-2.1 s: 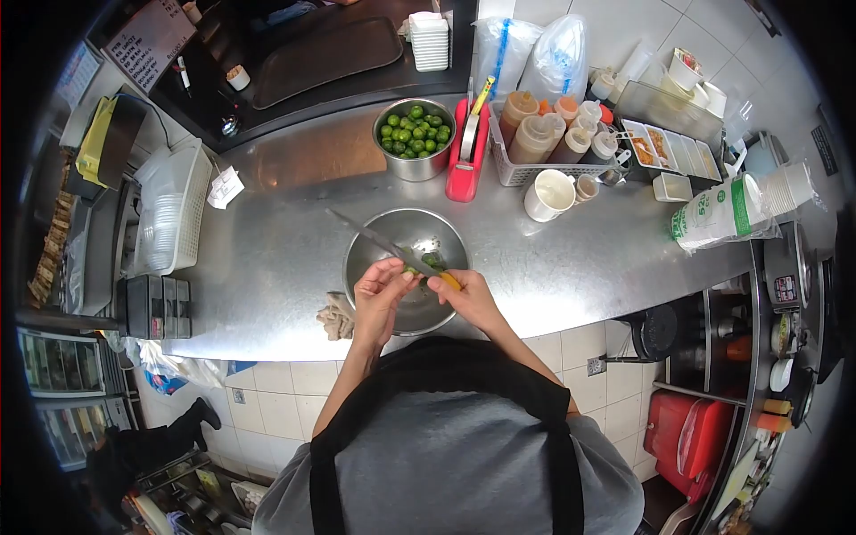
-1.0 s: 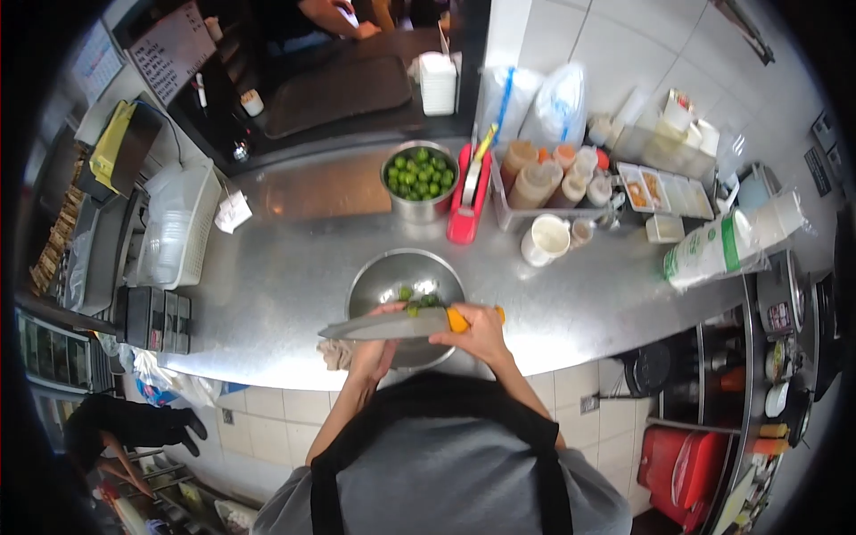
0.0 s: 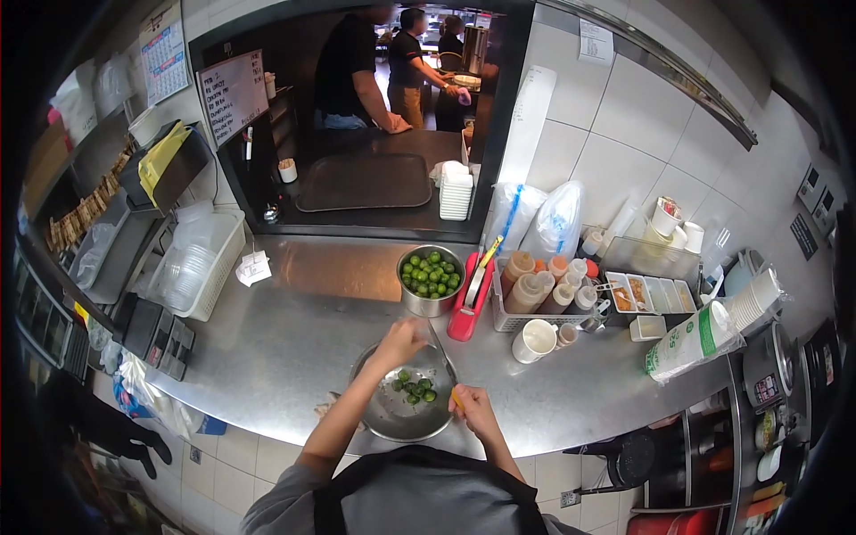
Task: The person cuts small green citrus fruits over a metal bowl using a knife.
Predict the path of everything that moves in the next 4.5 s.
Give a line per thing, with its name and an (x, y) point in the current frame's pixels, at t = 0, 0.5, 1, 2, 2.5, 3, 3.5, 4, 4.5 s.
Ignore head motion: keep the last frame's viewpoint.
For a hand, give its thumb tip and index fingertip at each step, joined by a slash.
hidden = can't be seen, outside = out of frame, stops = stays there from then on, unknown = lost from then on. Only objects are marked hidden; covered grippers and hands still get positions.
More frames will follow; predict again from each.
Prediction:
knife with orange handle: (445, 362) (428, 364) (420, 376) (406, 394) (404, 396) (402, 377) (407, 382) (399, 402) (405, 401)
left hand: (423, 346)/(429, 322) (396, 382)/(396, 381) (408, 390)/(411, 373) (404, 385)/(413, 374) (403, 387)/(408, 378) (407, 395)/(404, 383) (404, 390)/(402, 373) (404, 391)/(407, 378) (404, 389)/(409, 381)
right hand: (457, 384)/(451, 410) (445, 388)/(442, 414) (433, 397)/(440, 411) (419, 412)/(447, 405) (418, 414)/(445, 405) (419, 401)/(431, 415) (423, 404)/(442, 411) (417, 420)/(439, 403) (424, 416)/(448, 401)

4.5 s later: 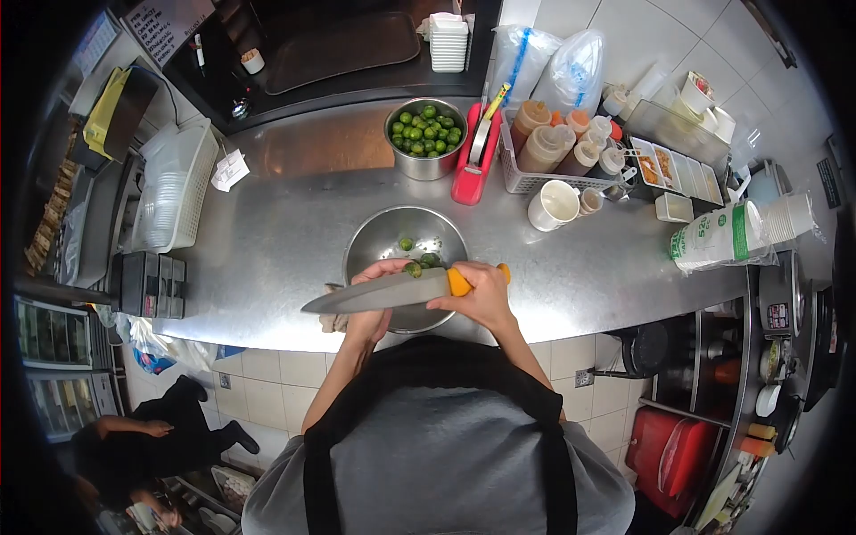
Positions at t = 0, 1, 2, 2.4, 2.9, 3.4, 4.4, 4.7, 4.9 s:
knife with orange handle: (404, 289) (430, 243) (404, 276) (400, 284) (401, 261) (400, 280) (403, 291) stops
small green citrus fruit: (405, 243) (405, 243) (410, 259) (410, 264) (404, 271) (398, 264) (403, 274) (408, 277) (402, 280)
left hand: (400, 275)/(406, 263) (428, 201)/(422, 165) (405, 270)/(407, 251) (401, 275)/(405, 261) (404, 284)/(398, 264) (389, 278)/(391, 262) (389, 279)/(397, 266) (393, 282)/(402, 272) (382, 282)/(394, 273)
right hand: (428, 306)/(455, 284) (454, 273)/(466, 287) (425, 298)/(451, 288) (420, 305)/(451, 287) (421, 290)/(434, 307) (421, 301)/(449, 294) (425, 310)/(448, 284) (424, 310)/(449, 288) (428, 306)/(455, 291)

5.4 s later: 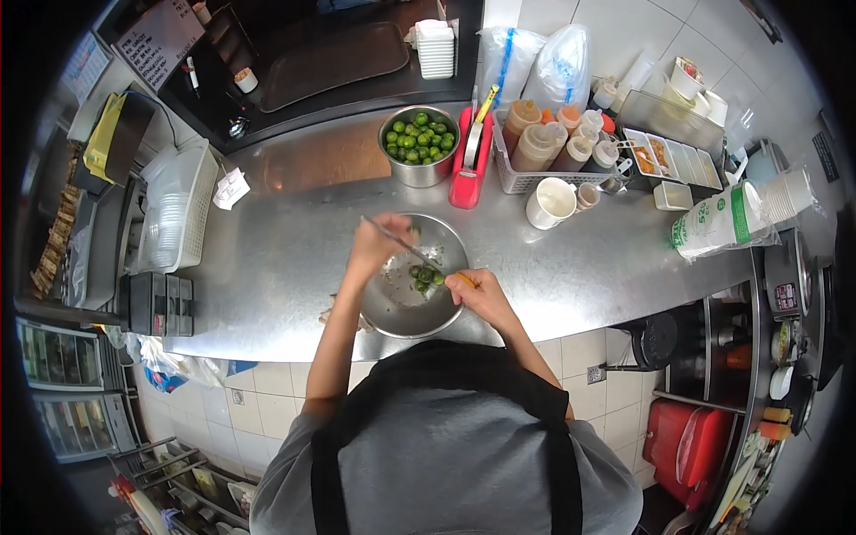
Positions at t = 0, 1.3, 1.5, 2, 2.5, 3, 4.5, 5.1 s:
knife with orange handle: (423, 257) (412, 250) (412, 253) (405, 287) (403, 290) (414, 256) (408, 286) (410, 259)
left hand: (411, 239)/(408, 225) (406, 279)/(410, 261) (404, 281)/(407, 260) (398, 277)/(408, 260) (400, 281)/(404, 264) (407, 282)/(400, 266) (388, 283)/(393, 271) (406, 161)/(389, 143)
right hand: (442, 281)/(456, 302) (441, 277)/(454, 303) (439, 281)/(455, 300) (425, 307)/(450, 289) (424, 309)/(450, 288) (429, 289)/(437, 313) (430, 305)/(452, 290) (437, 286)/(448, 300)

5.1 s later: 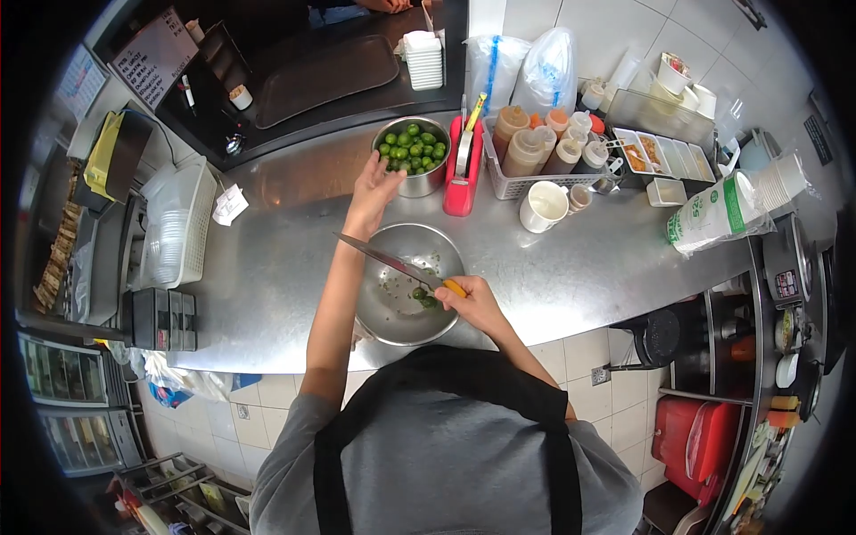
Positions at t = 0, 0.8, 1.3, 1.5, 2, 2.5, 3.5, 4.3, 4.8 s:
knife with orange handle: (405, 267) (415, 249) (414, 246) (414, 245) (406, 284) (400, 299) (405, 277) (415, 249) (399, 294)
small green citrus fruit: hidden hidden hidden hidden (409, 268) (408, 272) (404, 195) hidden hidden
left hand: (398, 172)/(381, 155) (425, 280)/(421, 269) (421, 285)/(419, 272) (423, 283)/(421, 268) (395, 274)/(405, 262) (395, 278)/(404, 267) (399, 205)/(397, 190) (415, 301)/(418, 282) (398, 290)/(394, 267)
right hand: (433, 292)/(445, 305) (446, 276)/(452, 308) (444, 278)/(452, 307) (446, 277)/(451, 307) (425, 303)/(453, 300) (423, 316)/(450, 295) (432, 298)/(460, 299) (444, 280)/(455, 303) (420, 312)/(447, 300)

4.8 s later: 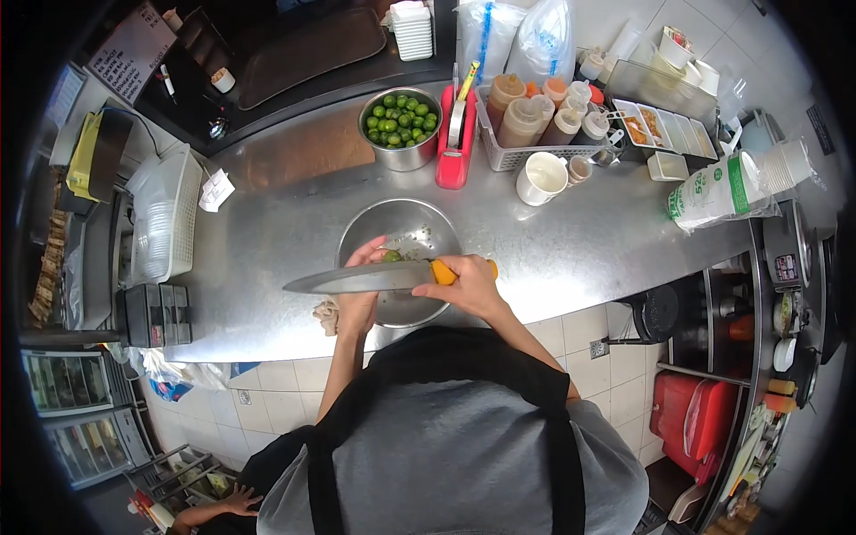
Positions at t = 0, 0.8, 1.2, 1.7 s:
knife with orange handle: (391, 276) (386, 276) (391, 244) (387, 283)
right hand: (413, 294)/(442, 280) (405, 297)/(441, 282) (418, 274)/(432, 302) (408, 301)/(439, 281)

